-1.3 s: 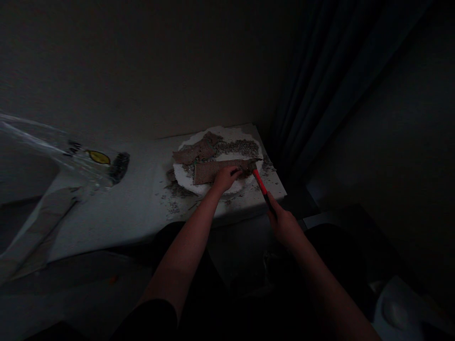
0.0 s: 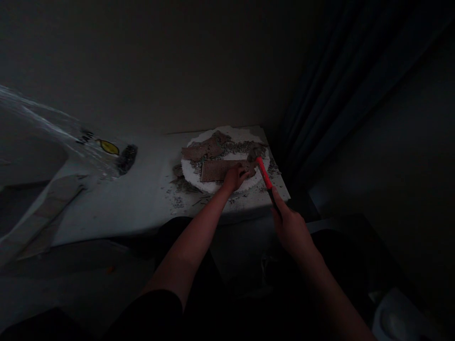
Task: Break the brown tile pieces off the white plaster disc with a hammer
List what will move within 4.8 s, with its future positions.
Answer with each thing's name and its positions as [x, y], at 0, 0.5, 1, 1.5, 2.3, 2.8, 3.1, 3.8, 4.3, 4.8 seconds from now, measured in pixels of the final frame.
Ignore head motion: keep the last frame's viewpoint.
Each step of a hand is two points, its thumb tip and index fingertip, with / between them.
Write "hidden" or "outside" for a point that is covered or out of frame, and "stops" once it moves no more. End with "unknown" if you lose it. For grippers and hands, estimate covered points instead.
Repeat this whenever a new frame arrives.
hammer with red and black handle: [266, 176] [262, 182] [262, 181] [262, 186] [268, 187] stops
left hand: [249, 174]/[248, 176] [249, 175]/[248, 176] [251, 178]/[247, 167] [243, 184]/[242, 169] [193, 204]/[194, 203] [235, 178]/[235, 177] [247, 172]/[246, 173] stops

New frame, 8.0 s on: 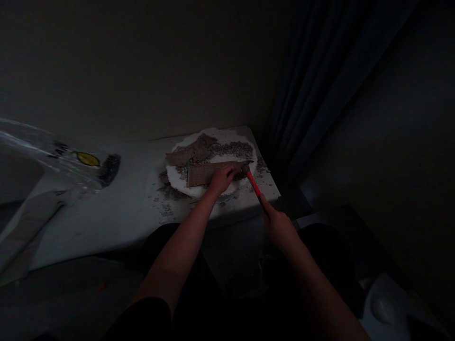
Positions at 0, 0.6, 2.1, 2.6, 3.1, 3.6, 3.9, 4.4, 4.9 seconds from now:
left hand: [236, 172]/[235, 176] [237, 174]/[237, 176] [239, 181]/[234, 174] [241, 177]/[240, 174] [236, 173]/[236, 174] [236, 175]/[235, 175] [237, 178]/[234, 174] [236, 183]/[231, 174] [225, 191]/[228, 186]

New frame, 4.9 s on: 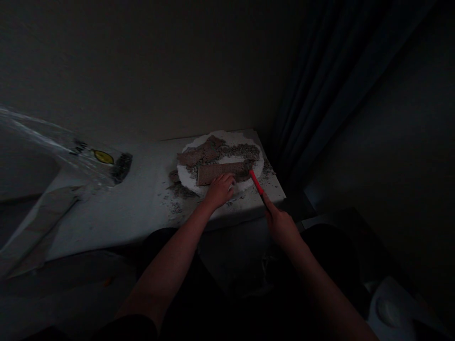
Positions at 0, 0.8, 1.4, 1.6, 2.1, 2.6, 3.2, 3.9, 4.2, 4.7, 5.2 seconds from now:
hammer with red and black handle: [257, 185] [237, 158] [244, 161] stops
left hand: [233, 190]/[236, 186] [233, 193]/[231, 193] [240, 197]/[234, 191] [247, 198]/[243, 192] [253, 192]/[250, 192] [260, 198]/[258, 196] [250, 231]/[252, 232] [250, 237]/[252, 233] stops
right hand: [266, 214]/[265, 195] [250, 170]/[248, 161] [241, 198]/[238, 198] [247, 199]/[247, 199] [251, 194]/[252, 192] [254, 188]/[255, 188] [243, 177]/[243, 179] [232, 179]/[232, 180] stops

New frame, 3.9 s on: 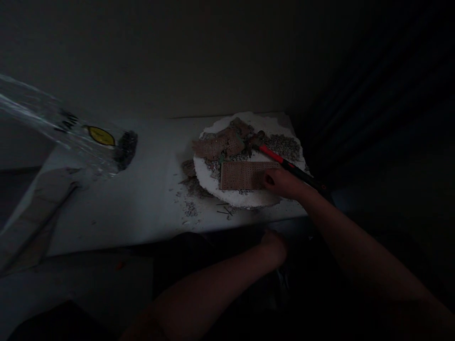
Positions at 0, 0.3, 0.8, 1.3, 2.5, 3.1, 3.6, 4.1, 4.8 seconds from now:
left hand: [282, 259]/[283, 252] [282, 260]/[283, 253] [283, 257]/[282, 252] [282, 257]/[281, 253] [282, 258]/[282, 253] [282, 258]/[282, 252] [279, 256]/[279, 253] [284, 213]/[280, 210] [263, 182]/[263, 184]
right hand: [265, 183]/[265, 184] [266, 183]/[265, 184] [266, 183]/[264, 183] [266, 183]/[265, 184] [266, 183]/[264, 183] [266, 182]/[265, 182] [266, 182]/[265, 184] [274, 180]/[272, 178] [278, 190]/[270, 181]

